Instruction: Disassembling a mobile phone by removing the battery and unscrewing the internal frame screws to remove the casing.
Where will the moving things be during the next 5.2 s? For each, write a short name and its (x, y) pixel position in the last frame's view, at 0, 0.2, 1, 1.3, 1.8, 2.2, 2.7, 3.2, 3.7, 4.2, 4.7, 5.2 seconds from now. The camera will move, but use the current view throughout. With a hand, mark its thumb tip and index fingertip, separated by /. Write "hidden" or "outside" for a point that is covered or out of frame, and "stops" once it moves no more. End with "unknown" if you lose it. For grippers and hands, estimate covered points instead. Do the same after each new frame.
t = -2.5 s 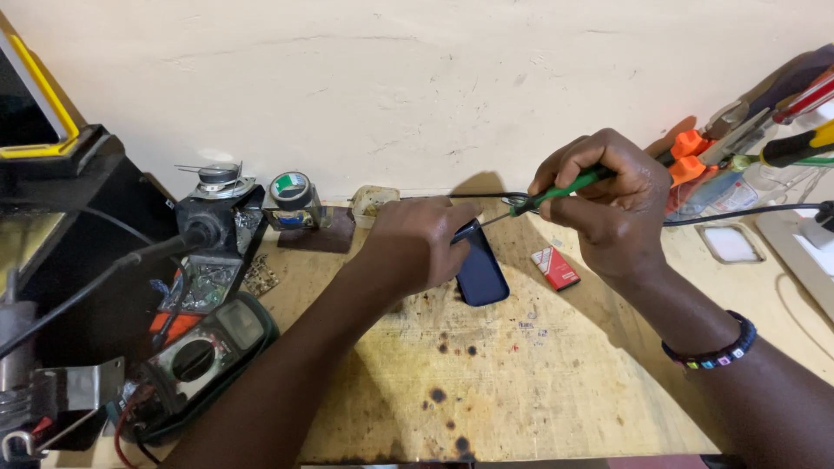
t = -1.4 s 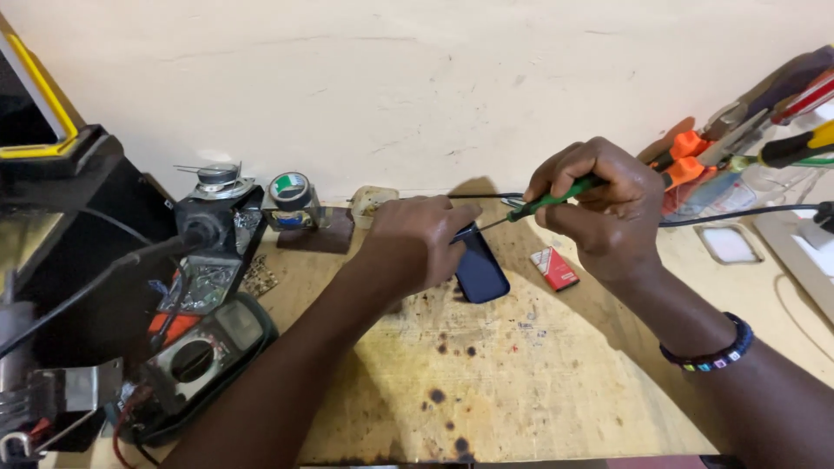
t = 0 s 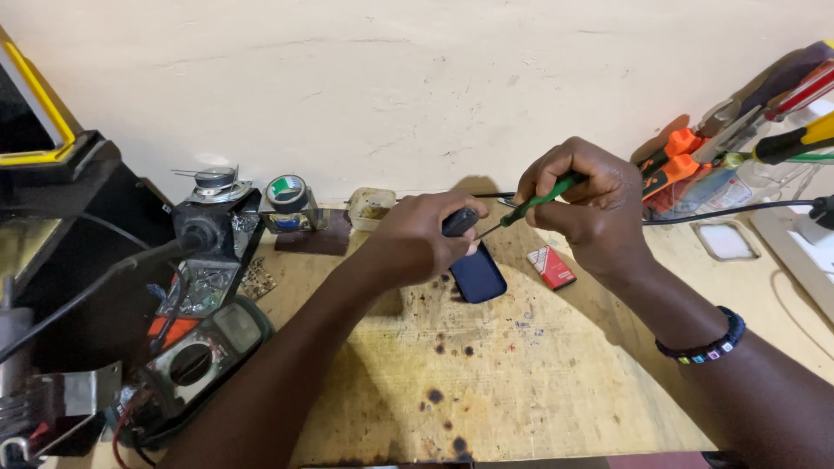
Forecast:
black mobile phone body: (451, 229) (431, 231) (434, 228) (432, 228) (431, 227) (443, 219) (437, 200) (423, 205) (426, 207) (426, 208) (419, 207) (417, 206)
green-handled screwdriver: (532, 206) (539, 195) (559, 167) (548, 165) (541, 172) (530, 199) (545, 186) (520, 205) (511, 211) (496, 214) (494, 201) (491, 193)
left hand: (469, 249)/(483, 212) (469, 225)/(475, 196) (479, 212)/(485, 191) (477, 212)/(484, 191) (466, 214)/(473, 194) (472, 225)/(482, 212) (474, 209)/(478, 199) (422, 149)/(453, 147) (433, 151)/(458, 150) (434, 155)/(457, 150) (428, 151)/(443, 146) (431, 150)/(443, 146)
right hand: (520, 212)/(539, 194) (529, 197)/(562, 184) (558, 168)/(586, 154) (556, 167)/(577, 155) (549, 173)/(567, 152) (521, 205)/(541, 180) (540, 189)/(565, 171) (516, 207)/(535, 214) (508, 213)/(519, 218) (510, 226)/(503, 236) (489, 205)/(473, 181) (508, 198)/(491, 182)

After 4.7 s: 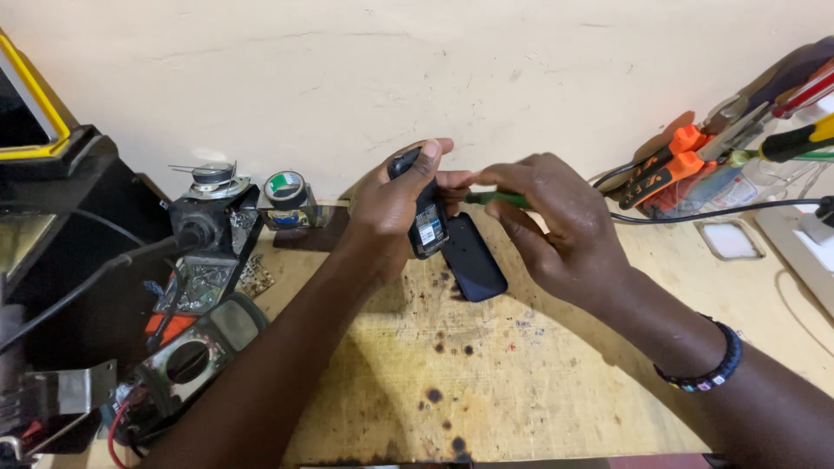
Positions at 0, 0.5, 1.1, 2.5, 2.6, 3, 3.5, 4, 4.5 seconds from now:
green-handled screwdriver: (498, 199) (494, 191) (497, 190) (511, 184) (515, 178) (513, 173) (528, 186) (539, 179) (503, 204)
left hand: (430, 148)/(445, 143) (433, 147)/(445, 143) (446, 168)/(447, 166) (443, 164)/(449, 160) (439, 163)/(450, 160) (435, 160)/(449, 160) (461, 216)/(461, 196) (456, 168)/(467, 190) (417, 132)/(465, 169)
right hand: (493, 203)/(476, 178) (511, 196)/(494, 180) (523, 198)/(493, 175) (507, 192)/(516, 177) (509, 189)/(525, 167) (514, 179)/(535, 157) (530, 192)/(544, 163) (539, 189)/(559, 163) (495, 215)/(517, 197)

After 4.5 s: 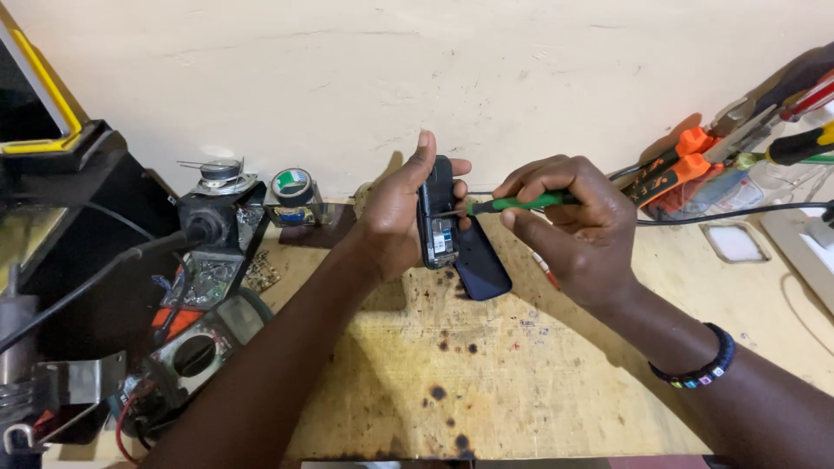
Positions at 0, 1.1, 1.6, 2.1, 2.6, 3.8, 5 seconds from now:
black mobile phone body: (438, 212) (425, 210) stops
green-handled screwdriver: (508, 203) (501, 226) (490, 231) (484, 234) (477, 241) (477, 231) (474, 239)
left hand: (424, 131)/(471, 168) (391, 136)/(447, 165) (381, 137)/(435, 165) stops
right hand: (500, 214)/(523, 197) (500, 231)/(518, 218) (492, 236)/(507, 226) (484, 241)/(494, 241) (463, 253)/(475, 238) (466, 260)/(464, 198) (486, 224)/(472, 215)

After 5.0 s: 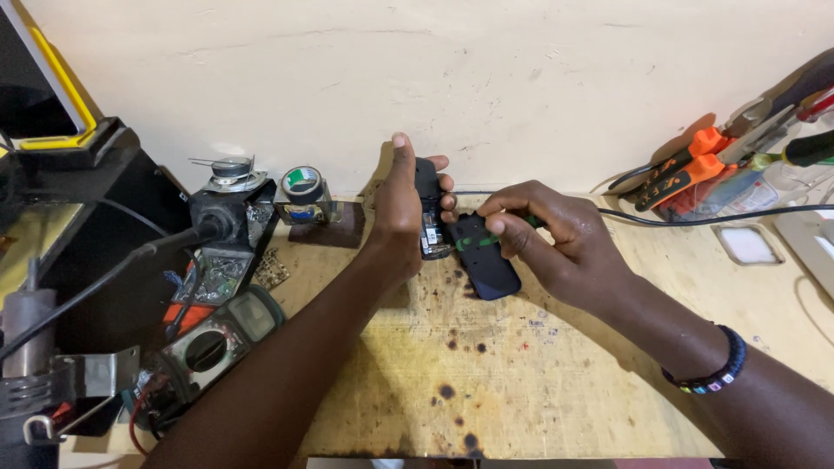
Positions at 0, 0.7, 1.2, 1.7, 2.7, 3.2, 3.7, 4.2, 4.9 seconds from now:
green-handled screwdriver: (485, 240) (485, 234) (489, 231) (488, 231) (488, 233) (488, 233) (487, 231) (489, 230) (532, 213)
right hand: (498, 224)/(483, 215) (499, 227)/(484, 207) (498, 233)/(486, 208) (490, 241)/(489, 214) (491, 237)/(489, 217) (490, 240)/(491, 220) (477, 250)/(489, 216) (489, 237)/(494, 221) (536, 217)/(547, 205)

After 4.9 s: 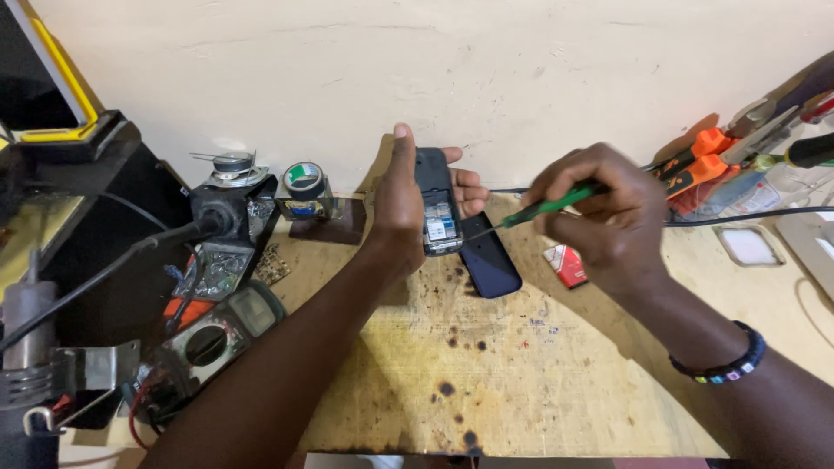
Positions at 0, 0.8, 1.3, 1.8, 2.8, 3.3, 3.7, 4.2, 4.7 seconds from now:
green-handled screwdriver: (534, 211) (525, 226) (509, 225) (503, 226) (505, 230) (503, 222) (506, 219) (515, 219) (529, 207)
left hand: (399, 130)/(463, 154) (397, 129)/(464, 155) (379, 128)/(439, 149) (376, 130)/(434, 148) (383, 128)/(441, 152) (382, 128)/(440, 149) (381, 128)/(440, 148) (385, 127)/(442, 149) (378, 129)/(440, 147)
right hand: (538, 216)/(550, 203) (527, 229)/(544, 223) (499, 227)/(494, 210) (502, 219)/(496, 200) (518, 230)/(496, 221) (516, 225)/(496, 207) (500, 228)/(502, 208) (515, 220)/(513, 216) (530, 212)/(537, 205)

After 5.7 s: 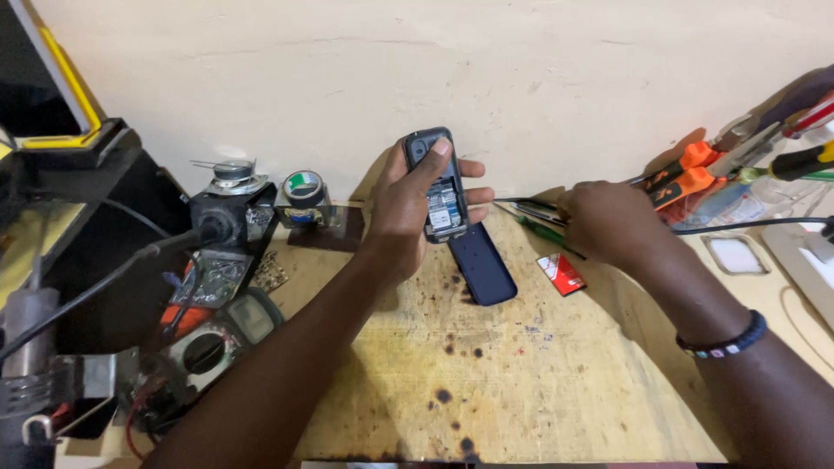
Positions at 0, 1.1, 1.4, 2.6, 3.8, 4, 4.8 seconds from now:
black mobile phone body: (437, 186) (427, 191) (420, 192) (431, 204) (433, 205) (433, 200) (421, 188)
thin metal tweezers: (545, 215) (519, 191) (495, 218) (483, 233) (482, 232) (486, 226) (479, 236)
left hand: (442, 143)/(441, 146) (438, 154)/(437, 166) (429, 155)/(428, 167) (435, 168)/(440, 178) (433, 167)/(442, 183) (439, 163)/(440, 173) (432, 168)/(424, 153)
right hand: (576, 229)/(576, 227) (521, 210)/(509, 193) (495, 227)/(480, 214) (485, 233)/(470, 230) (479, 232)/(468, 231) (485, 220)/(474, 223) (476, 242)/(465, 242)

